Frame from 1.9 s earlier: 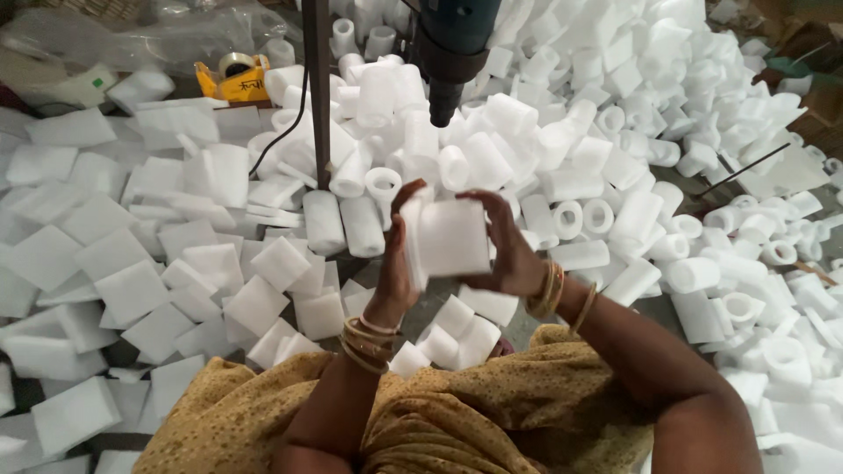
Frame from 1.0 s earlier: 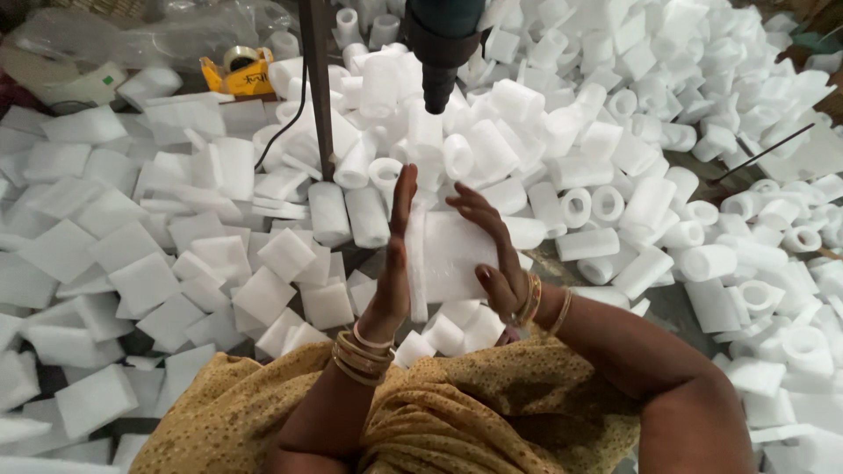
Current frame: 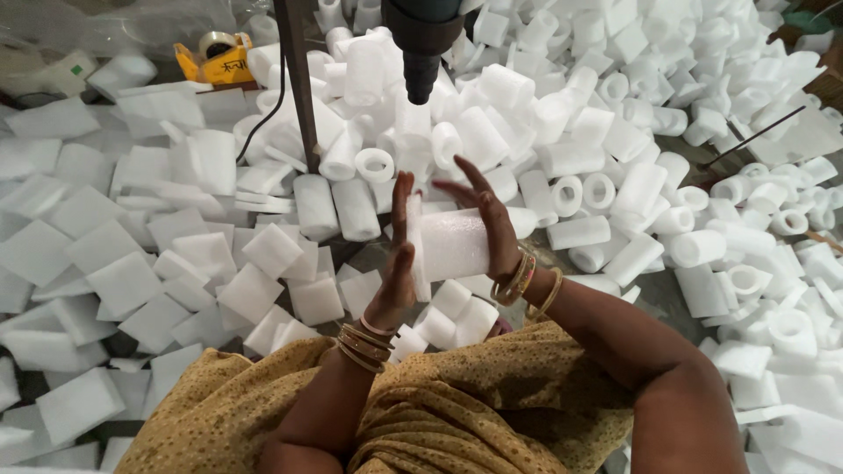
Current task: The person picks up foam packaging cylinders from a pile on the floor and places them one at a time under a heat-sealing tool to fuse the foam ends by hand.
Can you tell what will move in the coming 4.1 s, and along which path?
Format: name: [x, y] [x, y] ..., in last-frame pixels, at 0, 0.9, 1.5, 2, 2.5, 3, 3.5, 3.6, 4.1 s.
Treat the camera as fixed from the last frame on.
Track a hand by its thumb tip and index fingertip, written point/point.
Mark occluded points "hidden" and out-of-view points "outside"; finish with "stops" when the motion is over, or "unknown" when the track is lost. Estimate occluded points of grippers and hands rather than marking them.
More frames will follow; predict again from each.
white foam cylinder with square end cap: [448, 245] [436, 237] [435, 238] [438, 153] [412, 243] [422, 254] [422, 243] [423, 244] [429, 235]
left hand: [400, 245]/[401, 177] [408, 221]/[395, 167] [413, 222]/[391, 168] [362, 200]/[354, 175] [365, 210]/[362, 172] [379, 227]/[381, 175] [380, 231]/[395, 176] [376, 229]/[385, 173] [385, 223]/[380, 170]
right hand: [486, 197]/[457, 158] [458, 229]/[443, 198] [459, 231]/[437, 200] [445, 163]/[456, 130] [430, 282]/[422, 204] [429, 299]/[430, 222] [445, 302]/[429, 279] [462, 280]/[441, 251] [459, 224]/[443, 193]

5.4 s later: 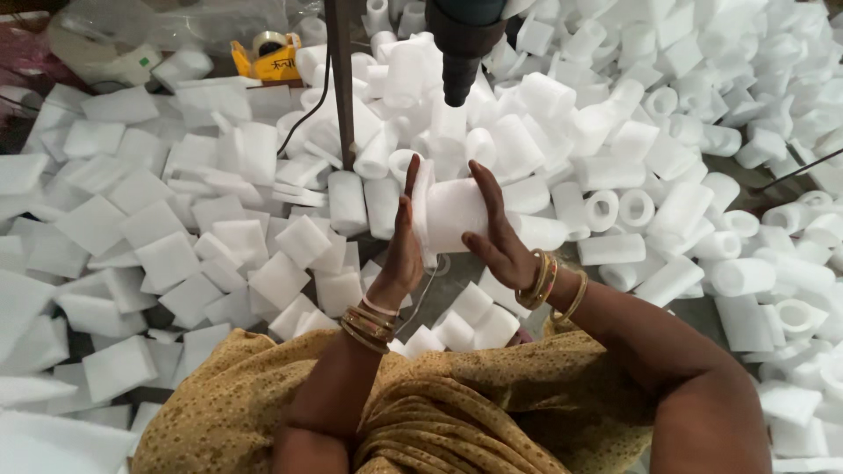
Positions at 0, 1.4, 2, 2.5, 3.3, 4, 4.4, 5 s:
white foam cylinder with square end cap: [449, 215] [453, 235] [534, 274] hidden hidden hidden hidden hidden
hollow white foam cylinder: [479, 147] [479, 147] [479, 147] [479, 147] [484, 141] [477, 221] [498, 251] [416, 228]
flat white foam square: hidden hidden hidden [347, 277] [348, 283] [371, 283] [369, 231] hidden
left hand: [421, 206]/[423, 162] [433, 226]/[431, 174] [375, 238]/[369, 238] [368, 284]/[343, 272] [364, 294]/[335, 272] [378, 274]/[363, 273] [374, 235]/[365, 215] [401, 253]/[397, 241]
right hand: [466, 237]/[481, 169] [480, 271]/[461, 256] [537, 254]/[530, 242] [561, 123]/[569, 115] [470, 185]/[466, 165] [480, 230]/[475, 235] [496, 237]/[468, 226] [409, 243]/[373, 223]

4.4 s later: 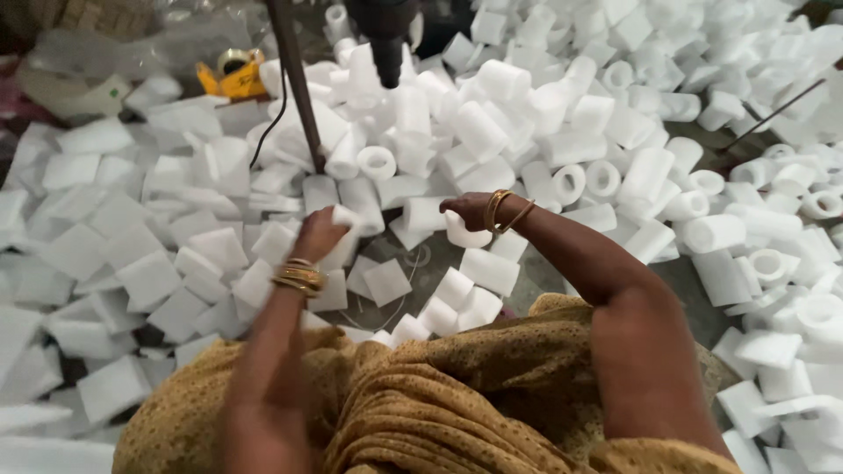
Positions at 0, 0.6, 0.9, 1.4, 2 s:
hollow white foam cylinder: [466, 228] [375, 211] [345, 209] [392, 219] [396, 192]
flat white foam square: [344, 224] hidden hidden hidden [398, 244]
left hand: [349, 227]/[339, 209] [380, 244]/[376, 233] [399, 249]/[393, 238] [391, 210]/[394, 207] [379, 220]/[400, 217]
right hand: [469, 217]/[441, 210] [378, 228]/[340, 212] [355, 226]/[316, 205] [403, 240]/[374, 194] [417, 229]/[417, 193]

